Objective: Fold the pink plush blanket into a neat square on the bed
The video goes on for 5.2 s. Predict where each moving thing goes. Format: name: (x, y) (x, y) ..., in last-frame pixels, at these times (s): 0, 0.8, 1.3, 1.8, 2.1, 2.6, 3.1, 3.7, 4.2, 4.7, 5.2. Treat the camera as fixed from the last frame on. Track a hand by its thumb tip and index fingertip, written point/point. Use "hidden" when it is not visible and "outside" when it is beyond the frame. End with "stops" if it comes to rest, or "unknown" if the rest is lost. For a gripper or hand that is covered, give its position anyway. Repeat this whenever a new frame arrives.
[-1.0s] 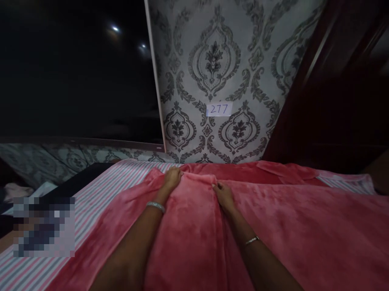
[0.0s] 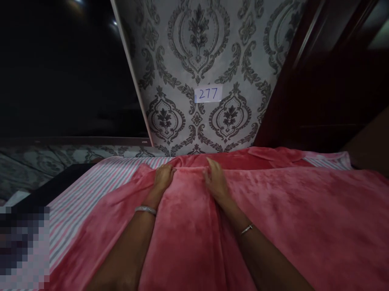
pink plush blanket: (243, 222) (252, 230) (258, 233) (259, 231) (258, 233) (261, 235) (259, 229) (254, 226) (261, 230) (269, 239) (269, 240)
left hand: (174, 169)/(174, 167) (171, 170)/(174, 167) (224, 258)/(214, 255) (225, 260)/(221, 252) outside/(234, 278) outside/(243, 279) (178, 188)/(178, 177) (184, 186)/(177, 175) (185, 187)/(178, 175) (185, 230)/(180, 208) (181, 243)/(178, 216)
right hand: (202, 173)/(203, 160) (193, 185)/(195, 174) (213, 189)/(213, 191) (211, 195)/(209, 182) (205, 193)/(204, 176) (216, 190)/(210, 178) (193, 180)/(199, 167) (194, 187)/(203, 174) (186, 239)/(194, 208) (193, 263)/(199, 226) (209, 265)/(209, 228)

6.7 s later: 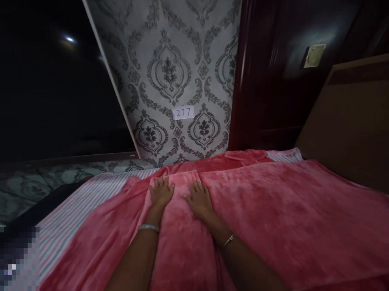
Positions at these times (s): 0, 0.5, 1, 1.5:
right hand: (186, 194)/(189, 183) (192, 175)/(191, 170) (193, 176)/(194, 170) (184, 185)/(192, 174)

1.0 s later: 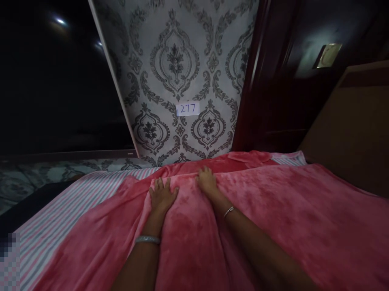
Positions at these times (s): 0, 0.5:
right hand: (196, 177)/(196, 171) (187, 187)/(195, 175)

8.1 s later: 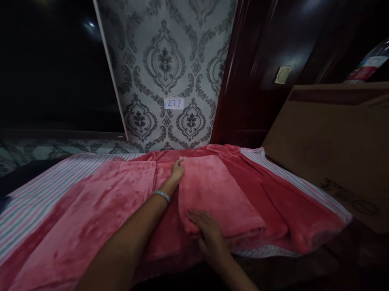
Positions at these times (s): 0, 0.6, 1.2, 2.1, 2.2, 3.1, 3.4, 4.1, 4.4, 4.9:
left hand: (185, 169)/(184, 160) (182, 170)/(183, 165) (184, 168)/(184, 164) (184, 165)/(184, 159) (183, 165)/(184, 160) (192, 169)/(190, 159) (194, 174)/(189, 166) (195, 172)/(190, 164) (192, 175)/(190, 169) (191, 251)/(203, 231)
right hand: (202, 242)/(185, 218) (202, 244)/(188, 225) (215, 223)/(210, 208) (221, 185)/(222, 174) (214, 176)/(215, 167) (206, 167)/(208, 163) (206, 167)/(208, 163) (225, 188)/(224, 178) (253, 215)/(247, 204) (249, 232)/(240, 220)

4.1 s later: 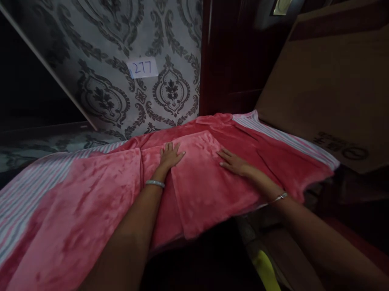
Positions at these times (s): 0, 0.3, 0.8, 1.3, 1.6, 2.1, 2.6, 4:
left hand: (184, 153)/(178, 144) (181, 157)/(178, 150) (190, 235)/(200, 213) (193, 221)/(195, 211) (183, 227)/(197, 212) (183, 209)/(200, 203) (182, 205)/(200, 202) (186, 204)/(195, 196)
right hand: (219, 163)/(216, 152) (249, 185)/(242, 175) (246, 202)/(236, 192) (244, 199)/(236, 192) (241, 208)/(235, 191) (241, 205)/(231, 193) (225, 197)/(222, 192) (236, 194)/(228, 189)

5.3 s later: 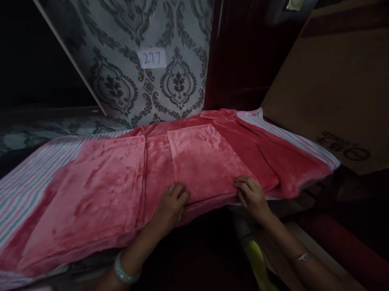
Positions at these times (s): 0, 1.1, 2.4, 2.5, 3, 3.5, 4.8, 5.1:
left hand: (181, 200)/(190, 196) (174, 206)/(184, 201) (184, 140)/(177, 134) (186, 141)/(180, 135) (200, 201)/(201, 178) (186, 204)/(195, 189) (178, 210)/(187, 195) (181, 205)/(188, 193)
right hand: (239, 189)/(232, 187) (187, 194)/(182, 177) (185, 194)/(181, 178) (185, 194)/(182, 178) (204, 188)/(200, 173) (207, 191)/(201, 177) (193, 187)/(186, 178) (177, 160)/(173, 152)

